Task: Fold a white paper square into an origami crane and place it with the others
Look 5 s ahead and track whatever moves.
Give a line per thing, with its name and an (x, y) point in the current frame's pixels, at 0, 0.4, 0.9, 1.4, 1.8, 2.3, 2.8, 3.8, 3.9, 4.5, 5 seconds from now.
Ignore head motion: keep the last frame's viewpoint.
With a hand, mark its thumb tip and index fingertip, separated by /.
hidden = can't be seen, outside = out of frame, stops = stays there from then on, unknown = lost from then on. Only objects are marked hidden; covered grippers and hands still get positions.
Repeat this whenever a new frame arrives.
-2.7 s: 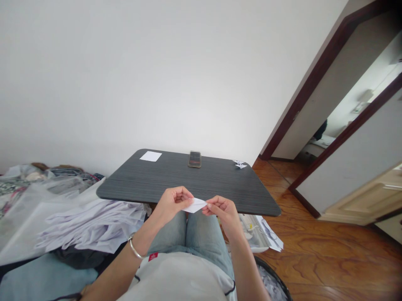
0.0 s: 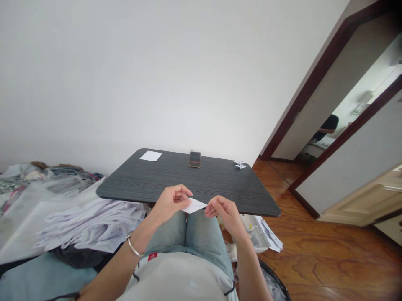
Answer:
left hand: (194, 202)/(191, 197) (195, 203)/(193, 197) (199, 207)/(196, 197) (204, 208)/(201, 199) (201, 204)/(199, 193) (196, 198)/(194, 188) (197, 197)/(197, 187) (194, 200)/(192, 187) (193, 200)/(191, 185) (191, 200)/(187, 194) (192, 200)/(191, 196)
right hand: (210, 200)/(207, 209) (207, 204)/(205, 210) (207, 206)/(207, 209) (205, 206)/(206, 212) (207, 202)/(207, 209) (208, 196)/(208, 202) (210, 195)/(209, 207) (194, 203)/(197, 208) (194, 203)/(196, 207) (195, 202)/(197, 202) (196, 202)/(197, 203)

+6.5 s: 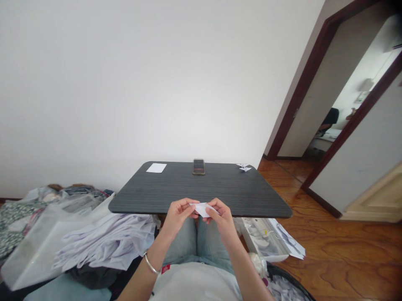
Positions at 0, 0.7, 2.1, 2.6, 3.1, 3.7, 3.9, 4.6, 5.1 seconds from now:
right hand: (206, 207)/(207, 209) (206, 209)/(207, 212) (205, 209)/(208, 212) (206, 212)/(208, 216) (208, 212)/(208, 217) (206, 214)/(206, 218) (208, 213)/(207, 218) (201, 211)/(202, 213) (202, 211)/(203, 214)

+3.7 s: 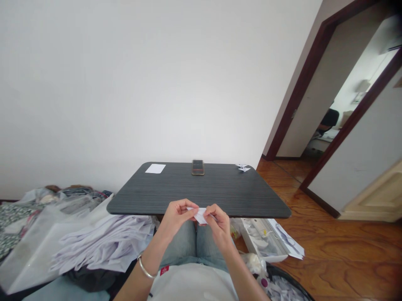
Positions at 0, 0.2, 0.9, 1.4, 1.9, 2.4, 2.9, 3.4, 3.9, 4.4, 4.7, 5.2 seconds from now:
left hand: (201, 210)/(199, 210) (201, 210)/(199, 210) (200, 209)/(198, 208) (194, 204)/(198, 202) (195, 205)/(193, 208) (194, 210)/(194, 210) (195, 210)/(193, 212) (195, 205)/(195, 212) (193, 207)/(193, 213) (196, 207)/(194, 212) (198, 208)/(196, 214) (199, 209)/(199, 215)
right hand: (205, 214)/(204, 219) (206, 214)/(205, 219) (200, 212)/(201, 214) (201, 212)/(202, 214) (201, 211)/(202, 214) (199, 213)/(199, 213) (199, 214)/(198, 214) (199, 213)/(199, 214) (197, 213)/(199, 215) (200, 211)/(199, 214) (201, 209)/(199, 215) (202, 207)/(202, 216)

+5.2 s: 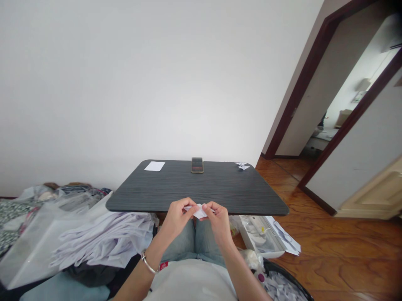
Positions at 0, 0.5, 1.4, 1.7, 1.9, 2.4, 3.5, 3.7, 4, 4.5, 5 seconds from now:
left hand: (199, 207)/(198, 212) (200, 205)/(197, 212) (196, 205)/(194, 205) (195, 204)/(193, 206) (193, 203)/(193, 205) (197, 205)/(196, 207) (200, 205)/(198, 207) (201, 205)/(196, 205) (200, 205)/(195, 202) (190, 197)/(192, 192) (194, 202)/(195, 195)
right hand: (202, 204)/(202, 213) (199, 207)/(198, 209) (206, 206)/(203, 207) (205, 206)/(202, 209) (206, 205)/(202, 207) (201, 207)/(201, 208) (204, 203)/(205, 210) (205, 204)/(209, 209) (204, 204)/(205, 204) (203, 205)/(205, 213) (204, 204)/(206, 213)

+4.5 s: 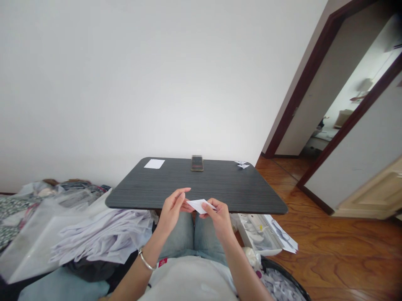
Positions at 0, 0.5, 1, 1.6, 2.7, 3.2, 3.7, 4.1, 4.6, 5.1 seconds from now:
left hand: (189, 195)/(191, 190) (193, 199)/(194, 192) (192, 203)/(193, 203) (191, 202)/(191, 206) (196, 203)/(195, 208) (195, 202)/(194, 207) (195, 202)/(193, 206) (190, 197)/(191, 197) (189, 200)/(190, 202) (191, 203)/(194, 207)
right hand: (202, 203)/(204, 211) (203, 202)/(204, 211) (201, 203)/(204, 211) (201, 203)/(203, 211) (199, 204)/(199, 212) (200, 203)/(201, 211) (200, 203)/(200, 212) (202, 202)/(201, 209) (201, 203)/(200, 199) (202, 207)/(204, 205)

